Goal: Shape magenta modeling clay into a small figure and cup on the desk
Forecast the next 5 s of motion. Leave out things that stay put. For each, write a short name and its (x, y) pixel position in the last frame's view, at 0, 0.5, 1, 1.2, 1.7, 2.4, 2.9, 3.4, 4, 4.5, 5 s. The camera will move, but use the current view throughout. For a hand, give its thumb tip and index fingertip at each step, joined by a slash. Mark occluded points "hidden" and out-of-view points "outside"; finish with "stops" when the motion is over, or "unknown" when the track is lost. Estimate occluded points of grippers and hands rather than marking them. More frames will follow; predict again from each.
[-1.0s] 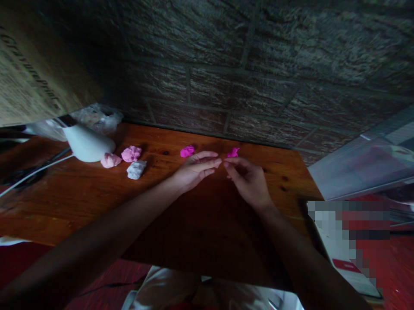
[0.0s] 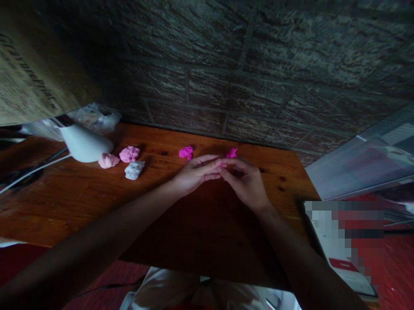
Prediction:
tiny magenta clay bit: (224, 165) (222, 166) (223, 164) (223, 163) (223, 162) (235, 159) (232, 143) (230, 141) (232, 142) (233, 143) hidden
left hand: (223, 161)/(223, 158) (224, 164)/(223, 165) (222, 160)/(220, 161) (221, 159)/(220, 161) (227, 164)/(227, 160) (236, 162)/(234, 157) (235, 145)/(231, 143) (233, 143)/(229, 141) (234, 142)/(232, 139) (235, 143)/(233, 141) (233, 146)/(231, 140)
right hand: (219, 169)/(217, 163) (221, 168)/(218, 163) (235, 156)/(231, 154) (247, 151)/(243, 151) (226, 162)/(224, 162) (230, 157)/(233, 159) (244, 152)/(242, 153) (247, 148)/(245, 147) (236, 153)/(235, 150) (233, 155)/(231, 150) (231, 154)/(231, 151)

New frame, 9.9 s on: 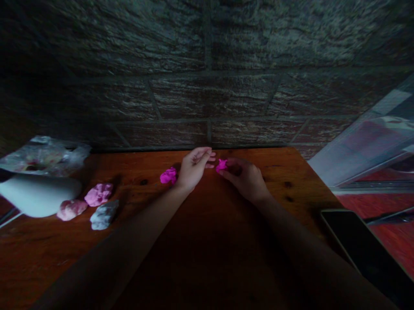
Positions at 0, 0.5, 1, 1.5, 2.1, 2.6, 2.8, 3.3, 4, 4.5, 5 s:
magenta clay lump: (168, 177) (171, 178) (173, 180) (179, 174) (172, 177) (172, 177) (174, 179) (180, 188) (188, 190) (190, 199) (192, 203)
left hand: (213, 150)/(211, 151) (197, 165)/(192, 152) (178, 187)/(183, 172) (190, 171)/(190, 160) (218, 174)/(216, 152) (218, 174)/(213, 151) (197, 172)/(188, 152) (188, 199)/(185, 183) (186, 204)/(194, 183) (196, 200)/(204, 198) (198, 198)/(195, 213)
right hand: (220, 172)/(222, 163) (232, 177)/(234, 170) (203, 214)/(215, 226) (237, 164)/(233, 162) (225, 171)/(225, 156) (222, 174)/(225, 158) (235, 165)/(241, 154) (196, 195)/(199, 180) (203, 189)/(205, 188) (198, 194)/(198, 189) (196, 207)/(189, 200)

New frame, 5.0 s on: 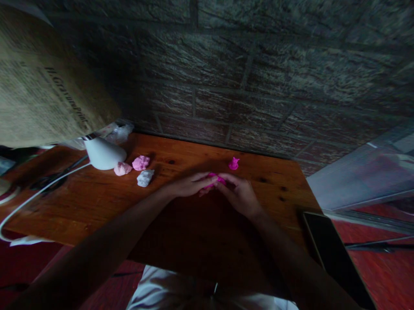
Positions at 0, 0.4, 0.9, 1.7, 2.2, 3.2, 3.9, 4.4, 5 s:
magenta clay lump: (215, 180) (214, 179) (187, 160) (176, 164) stops
small magenta clay piece: hidden hidden (249, 167) (221, 177) (220, 179) (221, 177) (216, 184) (215, 182) (217, 185)
left hand: (217, 178)/(211, 190) (217, 180)/(209, 190) (196, 159)/(193, 168) (219, 183)/(220, 169) (218, 185)/(225, 177) (217, 183)/(221, 172) (209, 169)/(213, 174) stops
right hand: (214, 184)/(209, 180) (215, 184)/(212, 183) (240, 166)/(241, 169) (219, 176)/(217, 176) (221, 174)/(219, 178) (224, 171)/(219, 172) (217, 181)/(212, 180) (216, 181)/(211, 174) (216, 182)/(212, 176)

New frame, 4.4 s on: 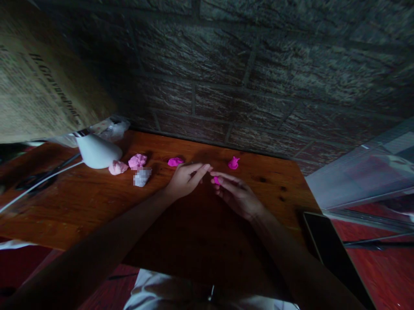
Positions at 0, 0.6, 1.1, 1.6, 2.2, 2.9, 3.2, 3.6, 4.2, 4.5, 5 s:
small magenta clay piece: (215, 181) (218, 184) (221, 178) (219, 177) (217, 177) (222, 182) (222, 183) (217, 181) (221, 179) (218, 177) (208, 167)
left hand: (209, 166)/(211, 174) (209, 167)/(212, 172) (209, 167)/(210, 174) (208, 166)/(210, 173) (217, 181)/(221, 176) (220, 186)/(221, 172) (216, 177)/(217, 171) (213, 173)/(216, 170) (220, 184)/(223, 173) (221, 185)/(225, 171) (216, 170)/(214, 175)
right hand: (217, 180)/(211, 174) (217, 182)/(213, 175) (223, 174)/(215, 172) (218, 182)/(218, 177) (218, 178)/(216, 171) (221, 176)/(215, 176) (219, 177)/(215, 179) (218, 180)/(213, 176) (221, 174)/(219, 173) stops

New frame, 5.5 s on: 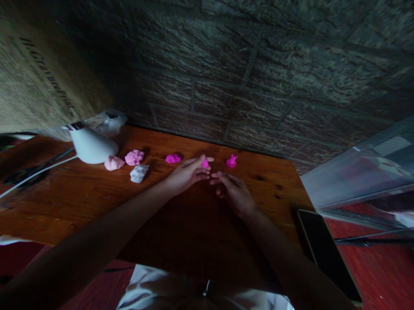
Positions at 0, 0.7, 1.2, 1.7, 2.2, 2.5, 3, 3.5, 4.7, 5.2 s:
small magenta clay piece: (205, 164) (212, 169) (210, 172) (216, 172) (217, 174) (216, 173) (215, 176) (215, 173) (214, 175) (216, 179)
left hand: (207, 156)/(213, 161) (212, 167)/(215, 164) (215, 170)/(215, 171) (215, 172)/(220, 166) (218, 174)/(219, 181) (217, 174)/(219, 177) (218, 174)/(218, 178) (220, 178)/(218, 178) (219, 179)/(219, 184) (220, 181)/(217, 185)
right hand: (215, 171)/(211, 176) (218, 170)/(215, 173) (212, 176)/(211, 168) (217, 173)/(216, 162) (215, 176)/(213, 173) (217, 173)/(214, 167) (216, 174)/(212, 173) (218, 172)/(214, 172) (215, 174)/(212, 174) (216, 174)/(211, 176)

